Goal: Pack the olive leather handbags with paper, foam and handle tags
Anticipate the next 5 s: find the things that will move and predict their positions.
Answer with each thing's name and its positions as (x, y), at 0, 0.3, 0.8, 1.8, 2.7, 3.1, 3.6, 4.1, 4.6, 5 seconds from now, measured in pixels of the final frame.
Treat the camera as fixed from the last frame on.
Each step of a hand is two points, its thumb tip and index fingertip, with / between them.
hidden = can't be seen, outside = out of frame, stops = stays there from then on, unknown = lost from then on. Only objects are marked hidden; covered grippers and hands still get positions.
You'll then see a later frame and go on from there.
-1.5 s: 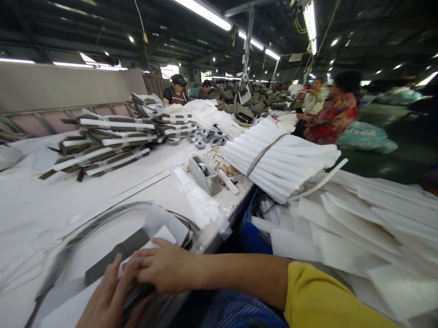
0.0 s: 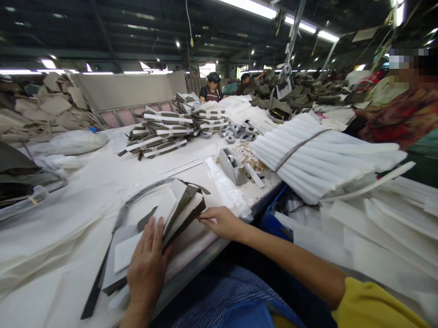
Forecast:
olive leather handbag with white foam padding: (154, 233) (153, 235) (149, 233) (146, 229) (154, 228) (162, 226) (166, 224) stops
thin white paper strip: (228, 187) (228, 187) (229, 189) (213, 228) (215, 242) (215, 242) (215, 242) (208, 222) (211, 216) (211, 217)
left hand: (168, 240)/(160, 220) (168, 239)/(160, 221) (166, 239)/(158, 221) (161, 237)/(153, 219) (166, 240)/(166, 220) (168, 239)/(174, 219) (189, 234)/(190, 216) stops
right hand: (199, 224)/(192, 223) (229, 199)/(225, 187) (223, 187)/(220, 189) (193, 197)/(186, 192) (194, 221)/(180, 209) (198, 216)/(184, 215) (203, 222)/(192, 219) (181, 189)/(180, 190) (183, 193)/(190, 183) (181, 184)/(184, 182)

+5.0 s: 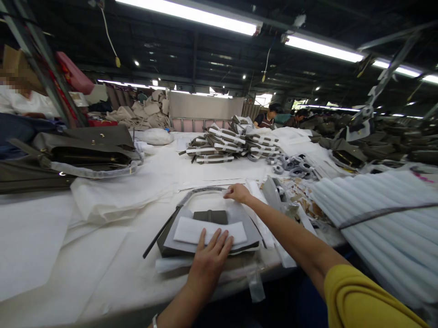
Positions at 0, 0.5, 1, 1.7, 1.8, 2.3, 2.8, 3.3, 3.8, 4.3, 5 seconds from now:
thin white paper strip: (246, 246) (243, 242) (240, 230) (240, 235) (240, 227) (241, 231) (248, 247) (243, 246) (243, 249) (240, 235) (242, 240)
right hand: (225, 198)/(228, 196) (225, 190)/(224, 192) (244, 234)/(233, 233) (243, 243)/(238, 244) (238, 234)/(232, 232) (232, 221)/(230, 215) (259, 268)/(251, 251) (257, 266)/(249, 268) (251, 280)/(245, 283) (250, 250)/(242, 248) (253, 260)/(248, 262)

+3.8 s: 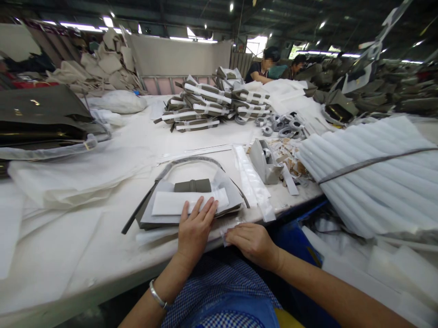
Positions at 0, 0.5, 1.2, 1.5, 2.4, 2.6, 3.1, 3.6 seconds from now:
thin white paper strip: (224, 214) (220, 203) (222, 207) (222, 208) (221, 197) (219, 195) (222, 200) (218, 199)
right hand: (231, 240)/(225, 242) (229, 215)/(222, 214) (232, 224)/(227, 226) (233, 223)/(227, 226) (216, 198)/(217, 198) (224, 190)/(224, 193) (226, 221)/(231, 218) (229, 219)/(224, 218)

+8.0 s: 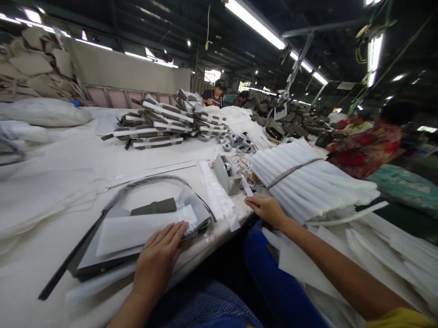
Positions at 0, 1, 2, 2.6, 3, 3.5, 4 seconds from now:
piece of clear tape: (246, 202) (191, 235) (194, 234) (189, 229) (192, 226) (190, 219) (190, 221)
left hand: (178, 243)/(187, 224) (183, 239)/(184, 225) (188, 237)/(185, 226) (186, 236)/(185, 227) (184, 236)/(185, 225) (187, 236)/(184, 227) (188, 235)/(185, 225)
right hand: (247, 203)/(245, 201) (193, 242)/(192, 231) (196, 228)/(197, 230) (192, 217)/(194, 219) (187, 217)/(186, 217) (182, 219)/(177, 210) (182, 212)/(180, 206)

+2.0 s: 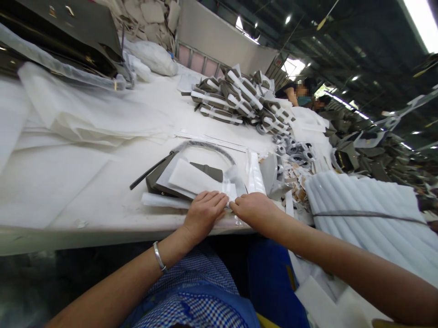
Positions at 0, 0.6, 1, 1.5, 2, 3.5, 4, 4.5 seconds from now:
olive leather handbag with white foam padding: (195, 182) (195, 181) (195, 180) (196, 182) (198, 183) (208, 177) (220, 174) (210, 180)
thin white paper strip: (230, 191) (227, 187) (228, 187) (231, 190) (232, 193) (227, 190) (237, 182) (238, 184)
piece of clear tape: (234, 210) (232, 203) (233, 202) (231, 196) (233, 197) (225, 200) (232, 198) (240, 196)
right hand: (239, 206)/(237, 208) (239, 195)/(239, 198) (232, 193)/(231, 192) (225, 191)/(223, 182) (229, 186)/(229, 180) (224, 202)/(224, 193) (236, 200)/(237, 186) (220, 213)/(222, 210)

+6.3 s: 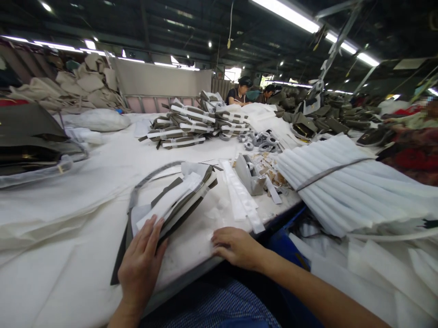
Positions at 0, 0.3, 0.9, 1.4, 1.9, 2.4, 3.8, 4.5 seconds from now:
olive leather handbag with white foam padding: (171, 205) (172, 202) (166, 190) (193, 216) (188, 224) (187, 228) (192, 224) (191, 223)
thin white paper strip: (194, 182) (194, 181) (181, 170) (219, 201) (218, 197) hidden (221, 205) (219, 201)
thin white paper strip: (219, 232) (204, 229) (187, 229) (185, 269) (160, 219) (155, 227) (156, 250) (166, 244)
left hand: (164, 238)/(160, 220) (164, 238)/(160, 219) (152, 229)/(139, 211) (182, 249)/(192, 234) (185, 260)/(196, 241) (186, 259)/(196, 240) (184, 258)/(178, 246) (185, 258)/(185, 241)
right hand: (213, 247)/(212, 248) (202, 233)/(200, 218) (192, 227)/(189, 212) (192, 239)/(188, 240) (154, 209)/(161, 204) (149, 200)/(154, 199) (189, 244)/(176, 251) (168, 225)/(165, 226)

